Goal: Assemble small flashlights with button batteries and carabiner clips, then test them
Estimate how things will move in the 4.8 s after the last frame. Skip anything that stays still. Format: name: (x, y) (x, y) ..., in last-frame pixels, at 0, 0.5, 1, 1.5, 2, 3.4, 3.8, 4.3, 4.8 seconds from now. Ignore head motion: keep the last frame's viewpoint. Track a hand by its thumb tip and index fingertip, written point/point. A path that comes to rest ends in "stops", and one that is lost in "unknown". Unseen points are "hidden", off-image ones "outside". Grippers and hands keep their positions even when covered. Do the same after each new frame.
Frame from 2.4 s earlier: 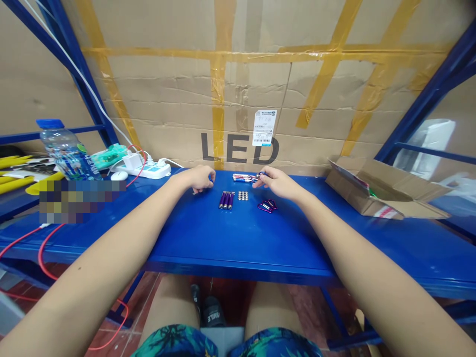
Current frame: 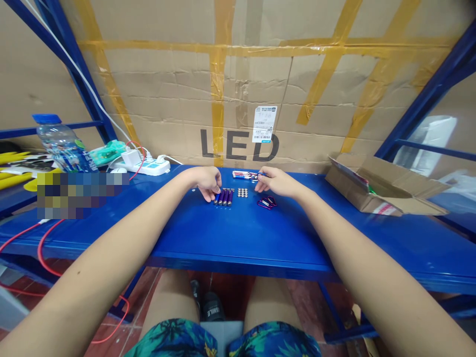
left hand: (220, 193)/(223, 188) (220, 182)/(221, 181) (249, 180)/(252, 178) (246, 176)/(248, 175) (243, 177)/(249, 176) (216, 187)/(219, 189) (217, 187)/(221, 190) (218, 187)/(221, 190) (218, 180)/(220, 183)
right hand: (257, 177)/(260, 180) (255, 178)/(258, 181) (248, 182)/(252, 185) (250, 177)/(242, 180) (251, 174)/(246, 177) (258, 175)/(255, 172) stops

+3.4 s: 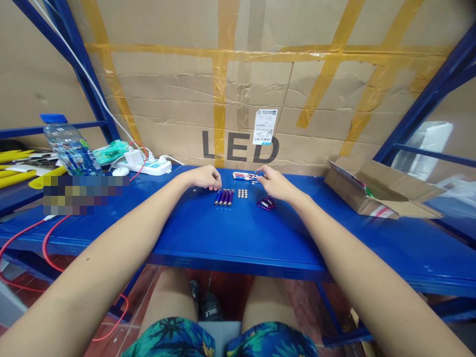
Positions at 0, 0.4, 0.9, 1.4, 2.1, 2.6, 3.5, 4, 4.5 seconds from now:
blue carabiner clip with cap: (258, 175) (258, 175) (258, 175) (259, 175) (271, 185) (279, 191) (273, 199) stops
left hand: (217, 187)/(220, 190) (218, 188)/(221, 190) (218, 188)/(222, 190) (219, 180)/(220, 184) (216, 182)/(217, 185) (215, 183)/(217, 185) (216, 182)/(217, 185) (216, 182)/(217, 185) (224, 175)/(228, 177)
right hand: (258, 176)/(255, 174) (258, 176)/(255, 175) (257, 178)/(254, 175) (258, 177)/(254, 175) (276, 190)/(274, 190) (283, 192)/(280, 192) (277, 200)/(277, 199) (278, 199)/(277, 199) (273, 186)/(271, 187)

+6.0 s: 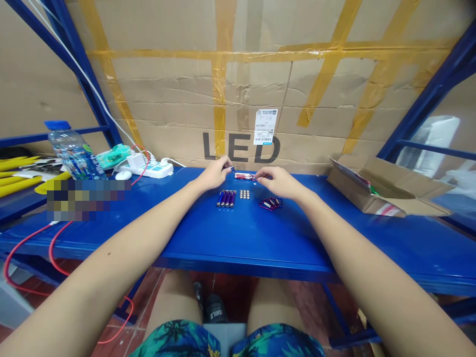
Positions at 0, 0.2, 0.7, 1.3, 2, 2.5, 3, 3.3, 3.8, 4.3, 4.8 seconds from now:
blue mini flashlight body: (242, 173) (244, 172) (246, 175) (206, 191) (213, 179) (225, 181) hidden hidden hidden hidden hidden
blue carabiner clip with cap: hidden (254, 173) (256, 173) (266, 169) (262, 174) (266, 180) hidden hidden hidden hidden hidden
left hand: (230, 170)/(231, 170) (238, 170)/(240, 169) (247, 174)/(249, 173) (219, 168)/(221, 170) (214, 182)/(214, 180) (228, 182)/(230, 182) (241, 190)/(244, 193) (241, 192)/(244, 194) (239, 192)/(243, 193) (240, 185)/(242, 186) (243, 193)/(244, 197)
right hand: (259, 181)/(254, 181) (253, 175)/(250, 170) (250, 174)/(256, 178) (259, 172)/(258, 172) (258, 180)/(257, 179) (267, 182)/(265, 185) (264, 185)/(261, 186) (258, 188)/(254, 190) (259, 186)/(255, 189) stops

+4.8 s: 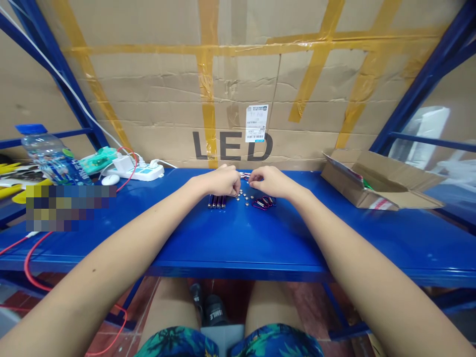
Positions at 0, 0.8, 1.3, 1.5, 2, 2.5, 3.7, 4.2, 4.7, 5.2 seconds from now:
left hand: (235, 193)/(237, 197) (235, 197)/(236, 200) (238, 185)/(237, 185) (238, 184)/(235, 184) (234, 182)/(234, 183) (236, 185)/(239, 187) (237, 200)/(237, 197) (241, 184)/(242, 184) (240, 185)/(241, 185) (236, 186)/(236, 188)
right hand: (253, 183)/(250, 186) (254, 184)/(249, 185) (254, 183)/(251, 186) (254, 185)/(250, 188) (251, 192)/(244, 197) (249, 193)/(243, 198) (255, 194)/(249, 196) (259, 187)/(255, 189) (258, 187)/(252, 189) (256, 190)/(238, 189)

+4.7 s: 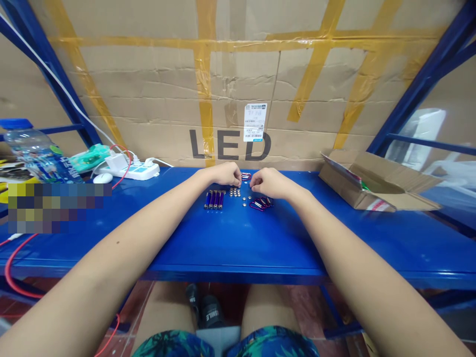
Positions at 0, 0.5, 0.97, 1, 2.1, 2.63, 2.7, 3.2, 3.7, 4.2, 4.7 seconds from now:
left hand: (238, 185)/(239, 186) (233, 187)/(233, 188) (231, 186)/(232, 187) (230, 186)/(232, 187) (226, 186)/(236, 187) (232, 183)/(238, 184) (234, 187)/(239, 189) (246, 208)/(244, 201) (245, 206)/(242, 201) (247, 204)/(243, 204) (237, 185)/(238, 184)
right hand: (255, 188)/(250, 190) (253, 190)/(235, 190) (252, 188)/(239, 190) (252, 188)/(240, 191) (250, 191)/(241, 197) (256, 192)/(249, 194) (254, 194)/(249, 196) (255, 197)/(248, 196) (255, 198)/(250, 200) stops

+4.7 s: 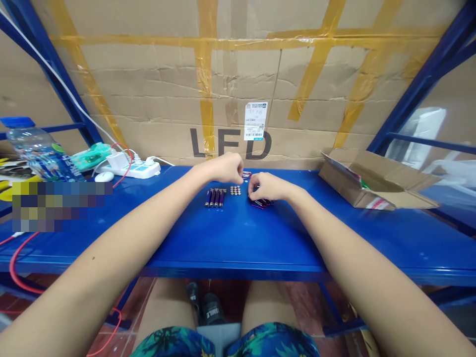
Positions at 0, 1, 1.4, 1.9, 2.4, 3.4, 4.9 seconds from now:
blue mini flashlight body: (210, 180) (210, 180) (210, 180) (210, 180) (210, 180) (206, 181) (201, 198)
blue carabiner clip with cap: hidden hidden hidden hidden (255, 184) hidden (248, 177)
left hand: (237, 183)/(239, 182) (230, 183)/(232, 185) (232, 183)/(233, 186) (231, 184)/(233, 187) (217, 172)/(218, 172) (208, 184)/(209, 183) (205, 197)/(208, 189)
right hand: (254, 198)/(252, 198) (243, 183)/(239, 185) (243, 183)/(238, 185) (241, 184)/(237, 186) (262, 174)/(258, 176) (254, 180)/(255, 184) (247, 178)/(247, 179)

